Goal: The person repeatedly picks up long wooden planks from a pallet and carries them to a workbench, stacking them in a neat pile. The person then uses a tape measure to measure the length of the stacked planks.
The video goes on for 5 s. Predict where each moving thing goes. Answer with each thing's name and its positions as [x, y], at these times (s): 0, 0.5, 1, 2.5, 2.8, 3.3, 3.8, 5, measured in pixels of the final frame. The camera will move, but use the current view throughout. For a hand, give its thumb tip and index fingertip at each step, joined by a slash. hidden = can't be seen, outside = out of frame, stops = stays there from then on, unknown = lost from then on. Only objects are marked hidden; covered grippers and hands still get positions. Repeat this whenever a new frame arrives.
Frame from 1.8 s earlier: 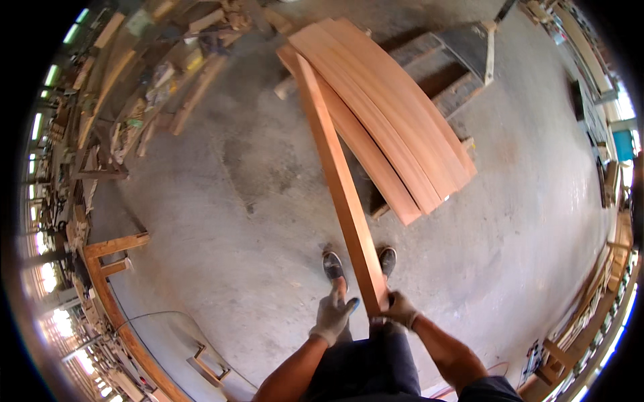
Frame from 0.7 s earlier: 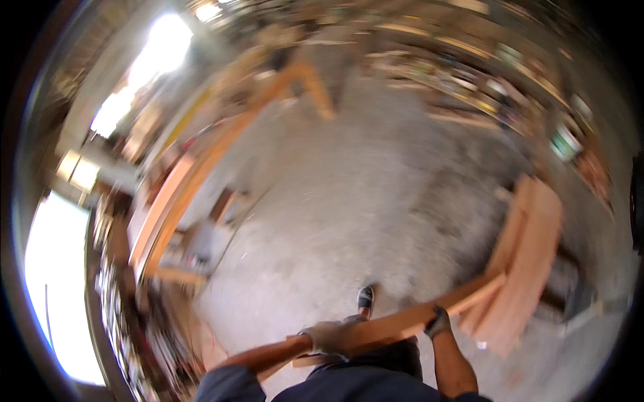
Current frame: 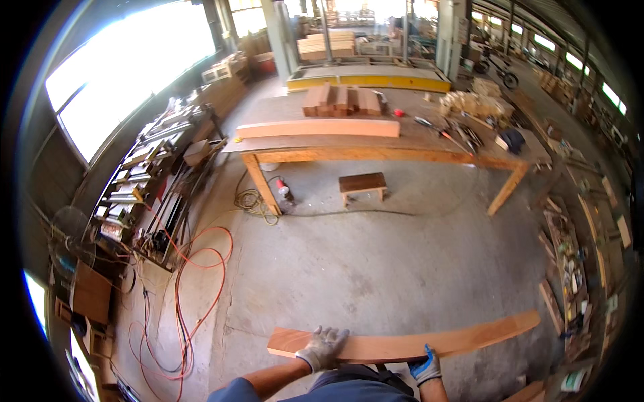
long reddish wooden plank: [413, 347] [374, 275] [361, 215] [311, 150] [311, 144] [327, 148] [333, 145] [320, 155]
long reddish wooden plank: [319, 129] [319, 129] [319, 129] [319, 129] [319, 129] [319, 134] [343, 129] [326, 140]
left hand: [342, 362]/[346, 331] [331, 309]/[328, 287] [320, 267]/[312, 245] [282, 148]/[289, 142] [279, 143]/[286, 140] [302, 137]/[307, 128] [325, 130]/[329, 126] [336, 137]/[341, 132]
right hand: [429, 347]/[421, 342] [378, 277]/[371, 279] [350, 226]/[348, 230] [359, 141]/[359, 152] [349, 141]/[350, 151] [343, 142]/[342, 152] [336, 142]/[336, 151] [346, 145]/[344, 154]

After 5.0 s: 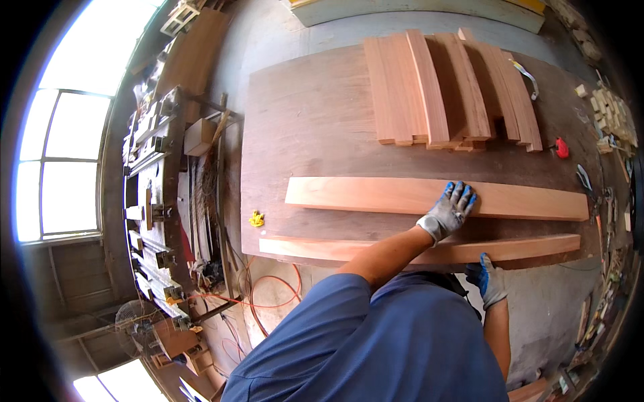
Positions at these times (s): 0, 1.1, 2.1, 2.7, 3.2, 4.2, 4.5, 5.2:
long reddish wooden plank: [433, 253] [465, 243] [454, 243] [468, 217] [465, 208] [563, 246] stops
long reddish wooden plank: [438, 197] [468, 207] [463, 225] [468, 203] [465, 193] [472, 168] stops
left hand: [463, 212]/[472, 195] [438, 214]/[446, 198] [407, 266]/[432, 213] [422, 228]/[449, 195] [437, 225]/[459, 187] [428, 288]/[440, 264] [424, 312]/[425, 309] [494, 325]/[489, 319]
right hand: [485, 254]/[474, 259] [471, 252]/[464, 257] [469, 250]/[463, 260] [480, 226]/[474, 233] [467, 278]/[461, 285] [399, 360]/[395, 360] [417, 374]/[413, 374] [416, 389]/[411, 386]

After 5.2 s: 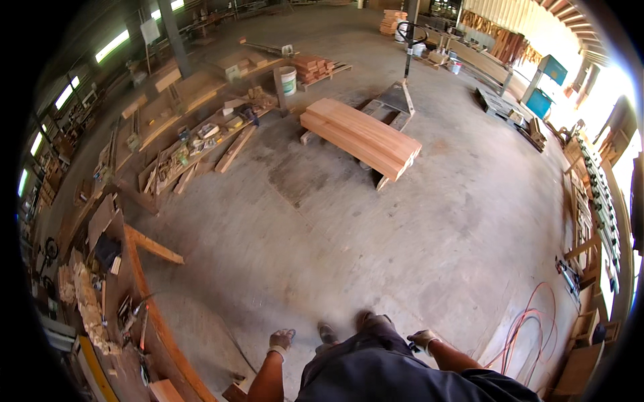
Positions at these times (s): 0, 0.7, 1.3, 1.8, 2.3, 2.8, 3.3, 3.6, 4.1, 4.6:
long reddish wooden plank: [355, 137] [355, 137] [355, 137] [355, 137] [355, 137] [355, 137] [368, 149] [365, 155] [356, 152] [374, 138]
left hand: [291, 331]/[293, 334] [331, 316]/[324, 319] [351, 271]/[346, 275] [348, 206]/[348, 207] [380, 222]/[378, 226] [416, 200]/[394, 206] [411, 202]/[388, 201] [411, 203]/[389, 201] [412, 203]/[390, 204] [405, 180]/[398, 179]
right hand: [408, 337]/[410, 341] [429, 267]/[430, 272] [429, 227]/[430, 233] [430, 193]/[431, 198] [431, 175]/[434, 179] [420, 172]/[424, 175] [405, 169]/[414, 167] [401, 177]/[409, 172] [396, 179]/[399, 172] [429, 177]/[422, 183]

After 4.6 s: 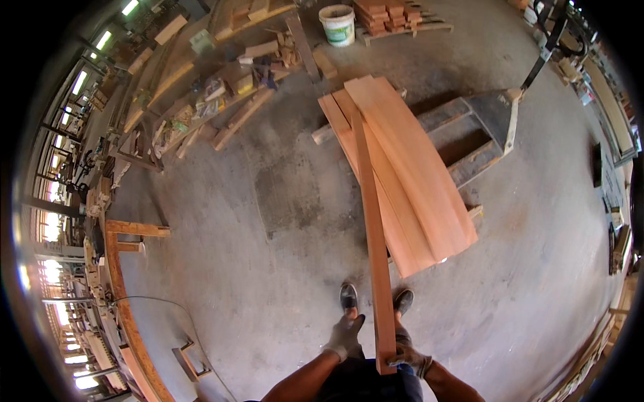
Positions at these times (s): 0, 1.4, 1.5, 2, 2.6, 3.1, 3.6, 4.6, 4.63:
long reddish wooden plank: [373, 226] [318, 312] [326, 320] [354, 356] [265, 362] [203, 387] [191, 395] [170, 401] [169, 401]
left hand: [363, 330]/[361, 317] [290, 401]/[280, 391] outside outside outside outside outside outside outside
right hand: [388, 360]/[381, 350] [337, 291]/[346, 303] [342, 286]/[350, 299] [356, 290]/[356, 292] [235, 368]/[243, 362] [185, 390]/[195, 388] [180, 400]/[186, 399] [159, 392]/[167, 395] [159, 392]/[166, 395]

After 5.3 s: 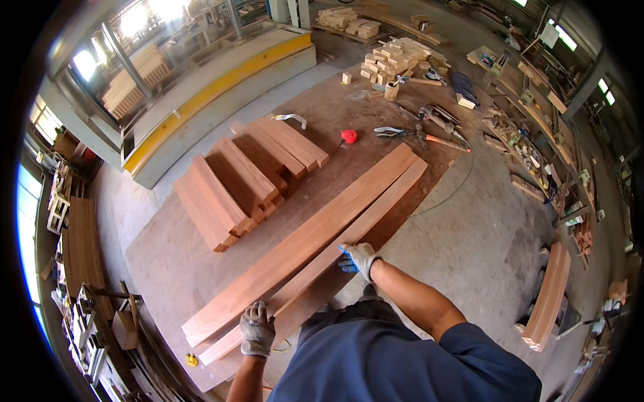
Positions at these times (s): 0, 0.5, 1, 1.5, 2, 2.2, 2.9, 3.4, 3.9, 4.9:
long reddish wooden plank: [300, 236] [298, 238] [296, 240] [292, 236] stops
long reddish wooden plank: [322, 262] [312, 256] [311, 257] [306, 252] [301, 253] [303, 254] stops
left hand: [273, 319]/[263, 303] [268, 311]/[245, 275] [269, 314]/[248, 275] [268, 311]/[246, 271] [270, 301]/[242, 271] [228, 305]/[200, 295] [196, 325]/[197, 335] [196, 328]/[199, 337] [194, 326]/[195, 333] [193, 325]/[196, 333]
right hand: [341, 244]/[341, 250] [335, 242]/[336, 249] [337, 244]/[338, 250] [333, 236]/[333, 243] [302, 243]/[308, 222] [298, 254]/[295, 218] stops

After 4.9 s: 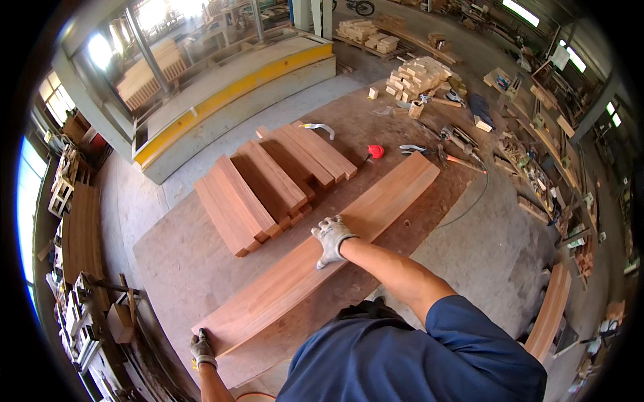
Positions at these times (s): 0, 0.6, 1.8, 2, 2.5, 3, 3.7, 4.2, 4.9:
long reddish wooden plank: [320, 255] [319, 267] [352, 263] [355, 262] [362, 254] [357, 251] [354, 257] [347, 268] [347, 268]
long reddish wooden plank: [313, 246] [312, 257] [346, 254] [350, 253] [357, 246] [352, 243] [348, 249] [340, 259] [340, 259]
long reddish wooden plank: [327, 266] [327, 276] [355, 272] [358, 272] [364, 264] [360, 259] [357, 263] [350, 274] [350, 274]
left hand: [200, 329]/[203, 336] [208, 332]/[211, 341] [287, 301]/[263, 289] [316, 290]/[291, 272] [315, 290]/[295, 272] [316, 285]/[294, 268] [333, 295]/[317, 272] [377, 361]/[374, 347] [368, 370]/[357, 363]
right hand: [322, 264]/[317, 230] [328, 265]/[325, 233] [345, 284]/[347, 249] [359, 290]/[361, 256] [373, 291]/[372, 261] [406, 327]/[415, 319] [387, 396]/[390, 393] outside outside

